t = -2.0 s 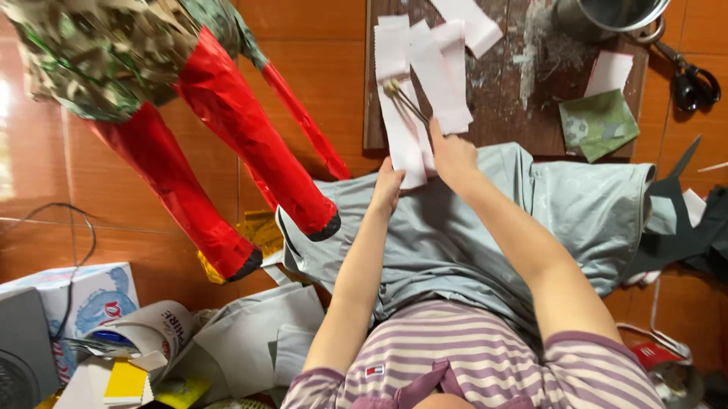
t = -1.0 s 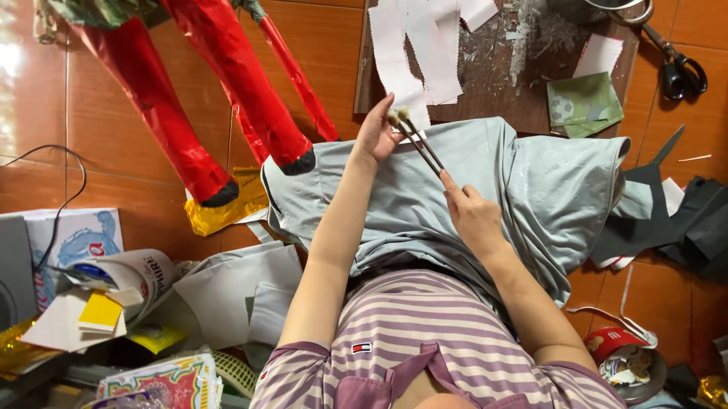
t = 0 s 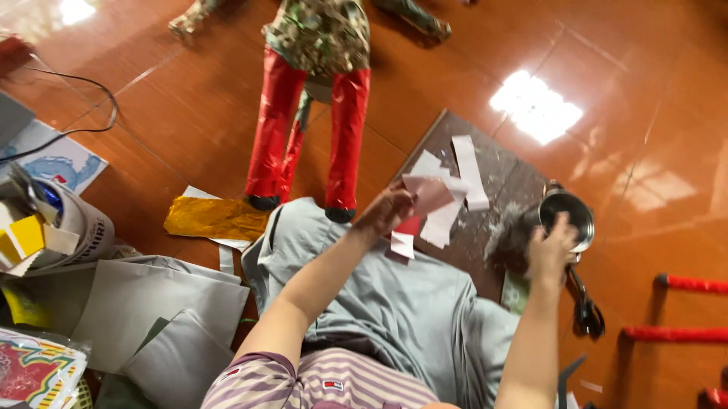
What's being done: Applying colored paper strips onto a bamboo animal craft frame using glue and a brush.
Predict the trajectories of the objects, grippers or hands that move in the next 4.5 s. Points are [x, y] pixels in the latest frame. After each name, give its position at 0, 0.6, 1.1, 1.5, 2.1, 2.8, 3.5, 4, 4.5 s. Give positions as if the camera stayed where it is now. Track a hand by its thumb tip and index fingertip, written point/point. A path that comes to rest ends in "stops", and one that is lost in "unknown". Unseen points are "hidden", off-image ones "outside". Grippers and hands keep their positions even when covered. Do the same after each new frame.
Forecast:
double-handled glue brush: [551, 227] [577, 251] stops
red paper strip with white back: [428, 195] [468, 221] [480, 242] [460, 242] [340, 271] [337, 153] [314, 112] [325, 97] [331, 80]
left hand: [411, 194]/[417, 181] [451, 229]/[463, 209] [459, 213]/[474, 203] [436, 191]/[449, 172] [251, 253]/[247, 238] [283, 141]/[288, 142] [256, 66]/[257, 74] [311, 76]/[305, 70] [327, 80]/[322, 73]
right hand: [537, 226]/[557, 212] [476, 242]/[472, 233] [489, 295]/[488, 290] [485, 332]/[484, 319] [430, 307]/[432, 301] [356, 140]/[352, 147] [363, 66]/[358, 74] [351, 66]/[343, 72] [344, 54]/[341, 71]

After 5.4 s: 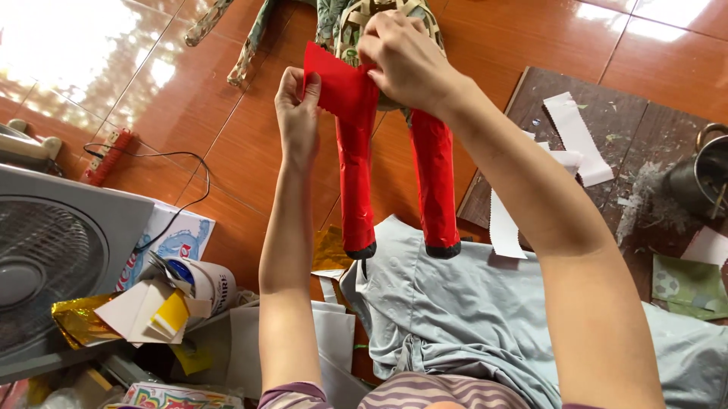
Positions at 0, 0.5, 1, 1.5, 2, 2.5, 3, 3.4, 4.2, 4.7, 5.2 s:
double-handled glue brush: [720, 199] [720, 199] [720, 199] [720, 199] [720, 199] [720, 199] [720, 199] [720, 199] [720, 199] outside outside
red paper strip with white back: [346, 89] [346, 87] [349, 87] [353, 87] [352, 86] [358, 89] [366, 54] stops
red paper strip with white back: [504, 214] [504, 214] [504, 214] [504, 214] [504, 214] [504, 214] [504, 214] [496, 162] [501, 167] [496, 171] [492, 174]
left hand: [314, 71]/[313, 89] [315, 67]/[320, 79] [328, 70]/[332, 78] [329, 67]/[336, 73] [328, 69]/[334, 66] [333, 54]/[344, 65] [292, 72]/[304, 69] [490, 244]/[497, 240] [482, 215]/[485, 210] [476, 220]/[481, 210] [473, 218]/[478, 210]
right hand: [370, 75]/[367, 61] [383, 63]/[378, 50] [380, 63]/[380, 55] [384, 61]/[385, 59] [380, 60]/[378, 58] [379, 55]/[372, 53] unknown

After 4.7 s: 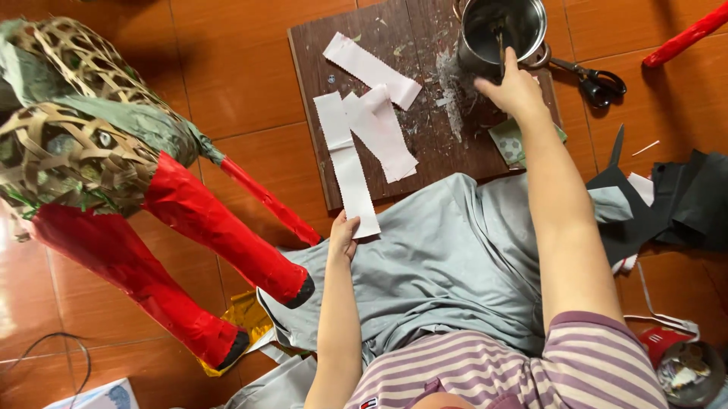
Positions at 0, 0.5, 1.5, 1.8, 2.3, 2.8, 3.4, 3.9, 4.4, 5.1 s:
double-handled glue brush: [502, 48] [499, 43] [392, 135] [358, 125] [372, 211] [384, 246] [404, 214] [339, 114] [364, 112] [495, 104]
red paper strip with white back: [347, 166] [346, 169] [353, 156] [356, 156] [349, 148] [351, 165] [350, 159] [348, 159] [355, 161] [347, 199]
left hand: [360, 218]/[359, 205] [357, 216]/[358, 205] [362, 210]/[362, 192] [366, 212]/[365, 195] [362, 203]/[367, 198] [349, 200]/[360, 195] [347, 201]/[359, 196] [349, 207]/[358, 201] [354, 210]/[365, 205] [346, 235]/[356, 230]
right hand: [482, 85]/[513, 46] [485, 64]/[499, 61] [426, 163]/[419, 145] [389, 152]/[379, 130] [409, 248]/[401, 217] [427, 276]/[414, 252] [434, 240]/[431, 229] [370, 138]/[366, 127] [386, 134]/[385, 123] [498, 97]/[485, 101]

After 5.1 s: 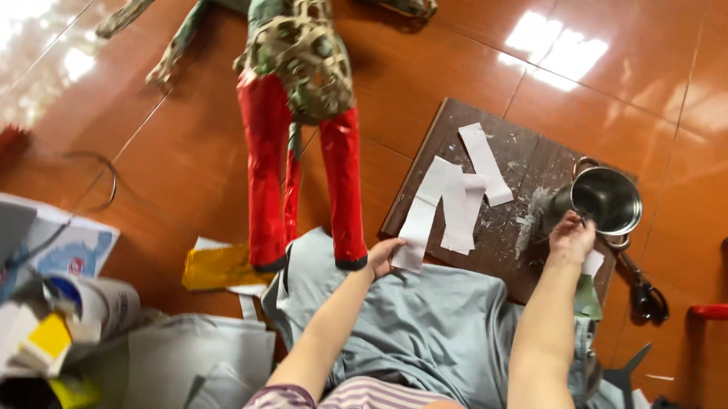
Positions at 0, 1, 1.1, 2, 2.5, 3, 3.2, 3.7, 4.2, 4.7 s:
double-handled glue brush: [584, 217] [556, 228] stops
red paper strip with white back: [423, 211] [404, 210] [396, 210] [330, 116] [304, 110] [283, 102] [277, 100] [277, 99] [265, 98] [271, 106]
left hand: [404, 238]/[413, 241] [382, 211]/[404, 198] [362, 199]/[384, 185] [273, 124]/[296, 115] [265, 119]/[279, 111] [264, 105]/[259, 97] [257, 110]/[265, 96] [257, 110]/[282, 105] [264, 105]/[271, 92] [303, 118]/[288, 121]
right hand: [590, 214]/[579, 209] [410, 231]/[415, 213] [407, 230]/[408, 215] [373, 104]/[369, 92] [331, 101]/[316, 88] [294, 110]/[298, 89] [284, 119]/[284, 83] [275, 104]/[273, 89] [272, 94]/[272, 84] [307, 95]/[284, 41]

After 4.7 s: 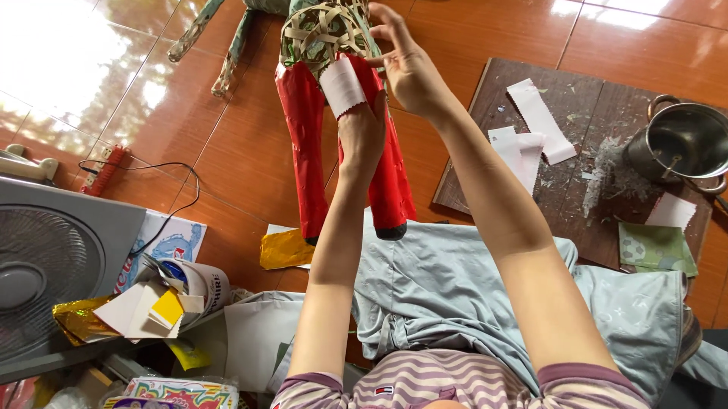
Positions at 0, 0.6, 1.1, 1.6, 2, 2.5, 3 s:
red paper strip with white back: [347, 84] [378, 67] [378, 70] [373, 79] [373, 80] [376, 83] [365, 86]
bamboo animal frame with red legs: [328, 39] [328, 39] [328, 39] [328, 39] [328, 39] [328, 39] [312, 82]
left hand: [381, 92]/[363, 99] [385, 102]/[363, 53] [403, 125]/[339, 91] [405, 127]/[352, 88] [403, 131]/[355, 88] [400, 132]/[347, 94] [321, 211]/[309, 186]
right hand: [389, 63]/[369, 6] [403, 62]/[397, 64] [396, 64]/[388, 63] [393, 54]/[399, 52] [384, 42]/[379, 50] [401, 31]/[391, 38] [389, 243]/[403, 182]

